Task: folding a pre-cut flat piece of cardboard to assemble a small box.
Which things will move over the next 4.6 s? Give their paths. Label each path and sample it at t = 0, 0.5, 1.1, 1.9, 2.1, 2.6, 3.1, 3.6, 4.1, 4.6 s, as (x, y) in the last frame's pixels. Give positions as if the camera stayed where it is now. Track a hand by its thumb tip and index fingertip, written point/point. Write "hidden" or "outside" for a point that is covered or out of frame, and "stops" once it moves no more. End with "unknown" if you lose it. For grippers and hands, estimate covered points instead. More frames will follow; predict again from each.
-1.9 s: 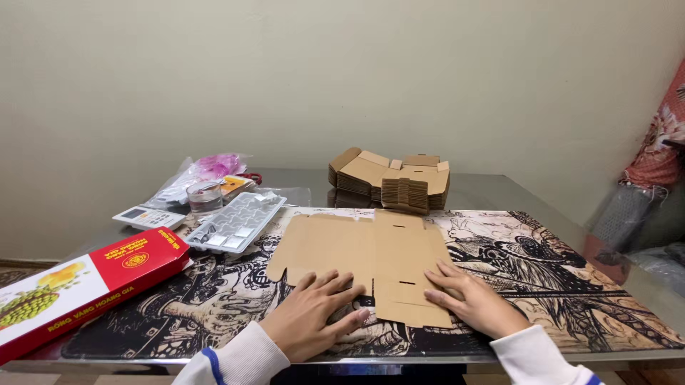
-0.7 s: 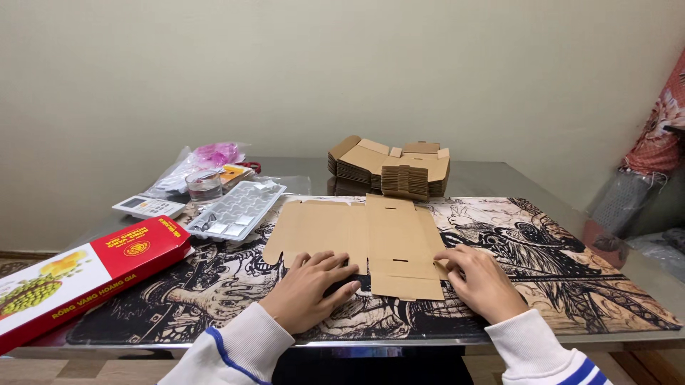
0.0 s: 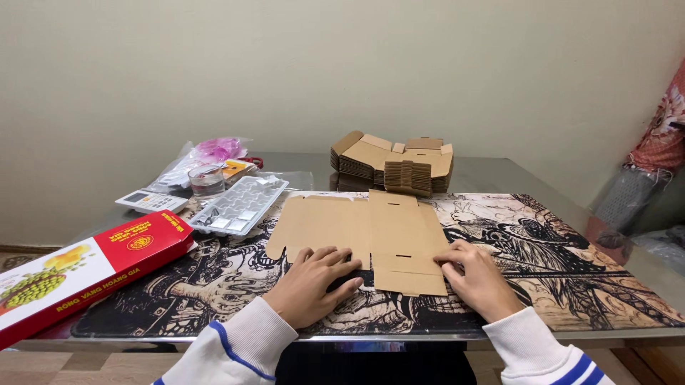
flat pre-cut brown cardboard box blank: (364, 230) (365, 230) (371, 229) (370, 229) (370, 229) (371, 229) (370, 228) (372, 228) (374, 228) (380, 230)
right hand: (443, 262)/(433, 259) (442, 267)/(429, 258) (446, 267)/(440, 260) (442, 267)/(426, 254) (440, 268)/(426, 253) (431, 266)/(420, 256) (424, 268)/(410, 256) (426, 272)/(409, 256) (410, 271)/(394, 254) (403, 264)/(398, 258)

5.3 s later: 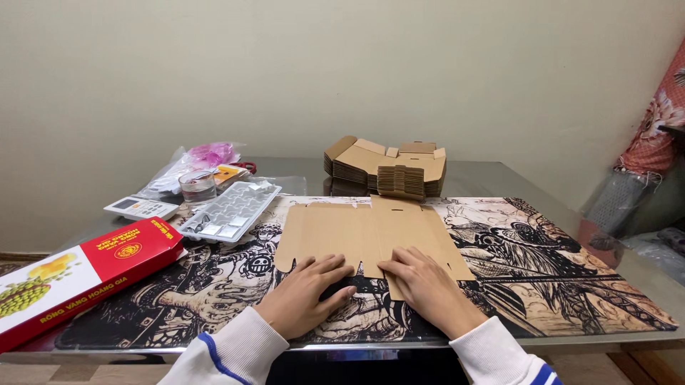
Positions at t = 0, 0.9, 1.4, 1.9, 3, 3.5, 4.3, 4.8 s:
flat pre-cut brown cardboard box blank: (374, 236) (386, 238) (386, 238) (387, 237) (394, 237) (393, 238) (403, 239) (410, 240)
left hand: (355, 291)/(356, 271) (353, 288)/(353, 275) (354, 288)/(354, 272) (355, 288)/(354, 267) (352, 285)/(345, 283) (351, 283)/(347, 280) (353, 285)/(351, 284) (360, 304)/(361, 274)
right hand: (384, 274)/(378, 266) (395, 271)/(388, 267) (389, 274)/(382, 268) (386, 277)/(374, 265) (380, 279)/(371, 266) (376, 279)/(367, 266) (371, 276)/(369, 271) (367, 278)/(368, 274)

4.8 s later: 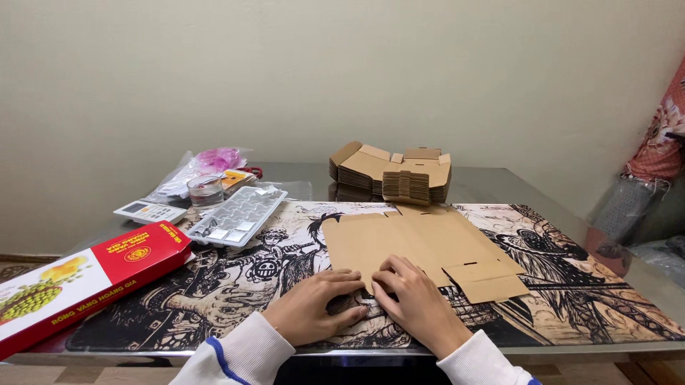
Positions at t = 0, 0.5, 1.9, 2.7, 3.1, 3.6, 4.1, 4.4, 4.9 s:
flat pre-cut brown cardboard box blank: (415, 247) (415, 247) (421, 247) (424, 247) (429, 252) (430, 257) stops
left hand: (366, 311)/(367, 281) (364, 297)/(362, 296) (363, 298)/(366, 285) (366, 315)/(367, 294) (365, 302)/(366, 280) (363, 298)/(367, 295) (362, 302)/(370, 285) (361, 301)/(371, 275) (358, 298)/(369, 281)
right hand: (372, 285)/(373, 281) (368, 289)/(364, 282) (364, 293)/(373, 294) (365, 292)/(375, 297) (365, 289)/(381, 305) (370, 285)/(386, 305) (367, 289)/(376, 298) (366, 292)/(371, 297) (364, 297)/(370, 298)

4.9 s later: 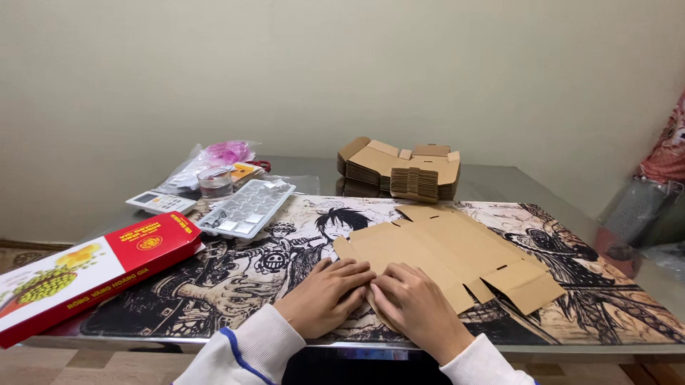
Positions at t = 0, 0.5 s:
right hand: (372, 290)/(377, 292) (370, 292)/(367, 282)

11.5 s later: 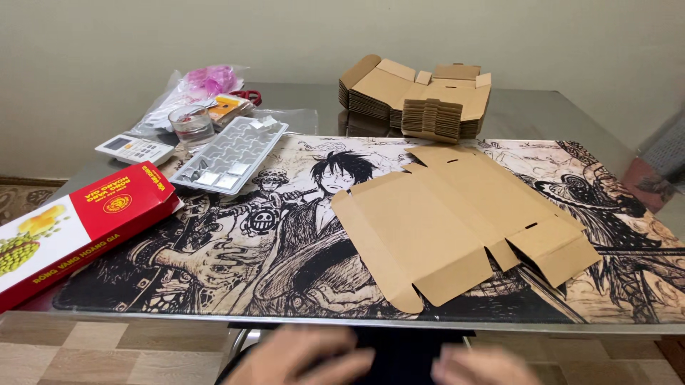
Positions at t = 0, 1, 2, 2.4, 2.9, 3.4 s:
flat pre-cut brown cardboard box blank: (451, 215) (446, 210) (438, 208) (439, 206) (435, 194) (431, 194)
left hand: (371, 360)/(333, 374) (368, 180)/(375, 164) (349, 171)/(351, 170) (348, 174)/(352, 171) (348, 175)/(346, 175) (343, 178)/(348, 174)
right hand: (437, 369)/(437, 353) (363, 206)/(361, 200) (345, 209)/(346, 202) (346, 204)/(347, 202) (344, 195)/(347, 192) (340, 188)/(345, 186)

